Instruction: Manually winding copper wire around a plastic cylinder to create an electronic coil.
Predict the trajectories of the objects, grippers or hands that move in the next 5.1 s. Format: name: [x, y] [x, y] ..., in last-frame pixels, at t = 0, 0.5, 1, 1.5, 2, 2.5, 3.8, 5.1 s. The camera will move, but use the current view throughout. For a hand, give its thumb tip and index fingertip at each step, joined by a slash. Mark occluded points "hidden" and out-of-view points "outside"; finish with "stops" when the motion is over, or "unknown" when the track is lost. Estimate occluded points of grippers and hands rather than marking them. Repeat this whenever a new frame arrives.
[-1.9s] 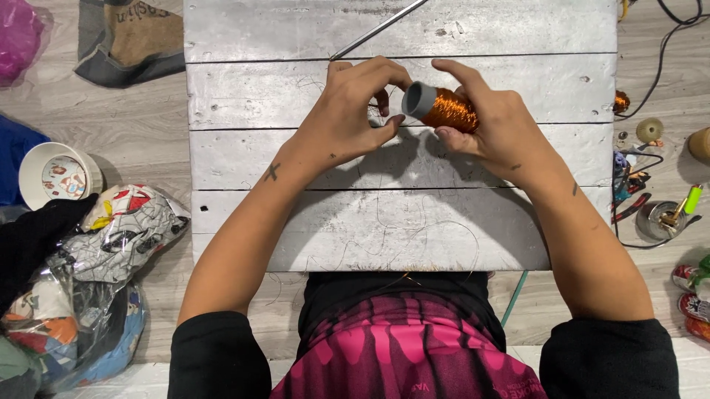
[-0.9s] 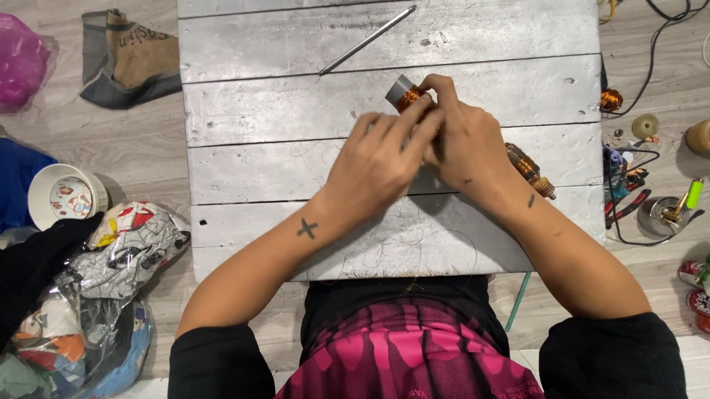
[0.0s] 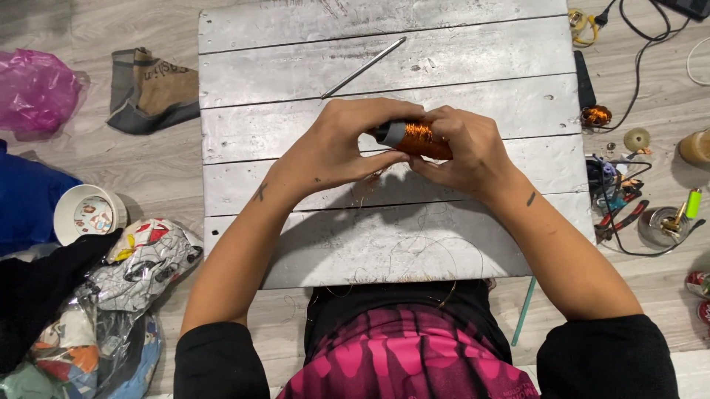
gray plastic tube wound with copper wire: [419, 140] [421, 154] [417, 163] [377, 133] [363, 116] [360, 116] [322, 114] [334, 122]
tangled bunch of loose copper wire: [369, 184] [366, 186] [369, 195] [371, 185] [382, 170] [388, 167] [403, 169] [377, 194]
left hand: [402, 164]/[423, 115] [399, 169]/[419, 134] [389, 175]/[409, 139] [351, 150]/[358, 106] [352, 134]/[343, 78] [365, 124]/[359, 71] [363, 130]/[352, 100] [379, 144]/[355, 115]
right hand: [410, 151]/[431, 128] [441, 132]/[420, 115] [425, 136]/[413, 122] [439, 131]/[441, 129] [427, 128]/[429, 108] [398, 150]/[402, 124] [409, 126]/[397, 133] [396, 154]/[401, 160]

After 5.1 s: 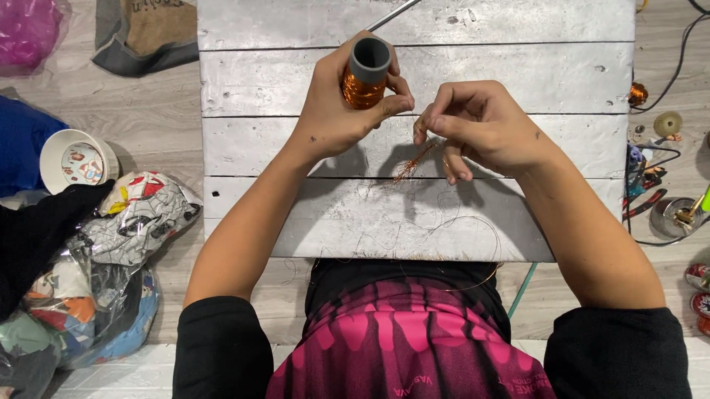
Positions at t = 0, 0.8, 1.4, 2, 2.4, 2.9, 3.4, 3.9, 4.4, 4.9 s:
gray plastic tube wound with copper wire: [365, 81] [372, 102] [360, 86] [371, 98] [356, 82] [357, 85] [369, 120] [375, 125] [372, 118] [363, 113]
tangled bunch of loose copper wire: [406, 170] [399, 167] [403, 145] [400, 162] [391, 142] [399, 139] [434, 152] [438, 162] [457, 149] [448, 137]
left hand: [415, 112]/[392, 74] [421, 120]/[404, 96] [414, 105]/[389, 78] [418, 108]/[400, 85] [413, 93]/[387, 67] [411, 92]/[386, 68] [412, 126]/[410, 103] [409, 117]/[411, 108] [398, 123]/[404, 106] [403, 114]/[406, 93]
right hand: [433, 125]/[437, 132] [413, 122]/[415, 134] [444, 90]/[439, 70] [416, 112]/[421, 96] [448, 94]/[443, 90] [418, 113]/[415, 100] [425, 118]/[421, 107] [423, 120]/[419, 116] [436, 107]/[427, 113] [427, 122]/[426, 103]

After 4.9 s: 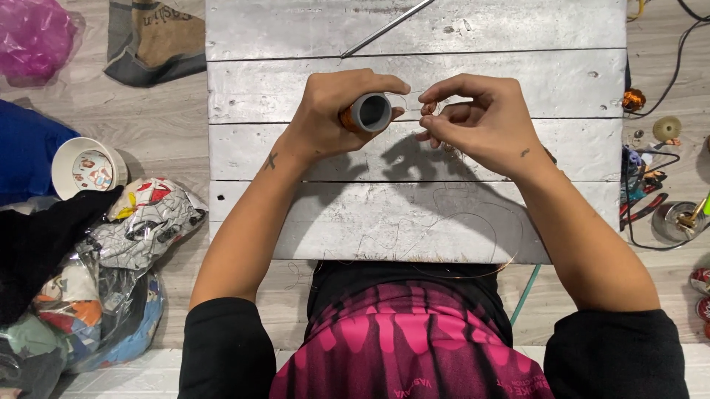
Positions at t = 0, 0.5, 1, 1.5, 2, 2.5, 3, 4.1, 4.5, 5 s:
gray plastic tube wound with copper wire: [361, 115] [366, 127] [366, 113] [368, 115] [370, 123] [370, 130] [358, 152] [374, 111] [383, 109] [384, 111]
tangled bunch of loose copper wire: [446, 139] [453, 146] [452, 135] [450, 124] [452, 126] [440, 128] [452, 141] hidden hidden [423, 160]
left hand: [401, 115]/[403, 95] [388, 122]/[402, 104] [384, 117]/[396, 93] [384, 116]/[400, 88] [393, 126]/[407, 99] [389, 132]/[409, 106] [409, 128]/[414, 129] [401, 139]/[387, 78] [409, 116]/[405, 84] [407, 122]/[405, 87]
right hand: [425, 124]/[424, 104] [427, 124]/[425, 106] [426, 121]/[424, 108] [426, 114]/[419, 80] [426, 106]/[421, 71] [420, 109]/[422, 88] [439, 111]/[434, 108] [436, 108]/[434, 86] [438, 103]/[414, 110] [409, 121]/[417, 118]

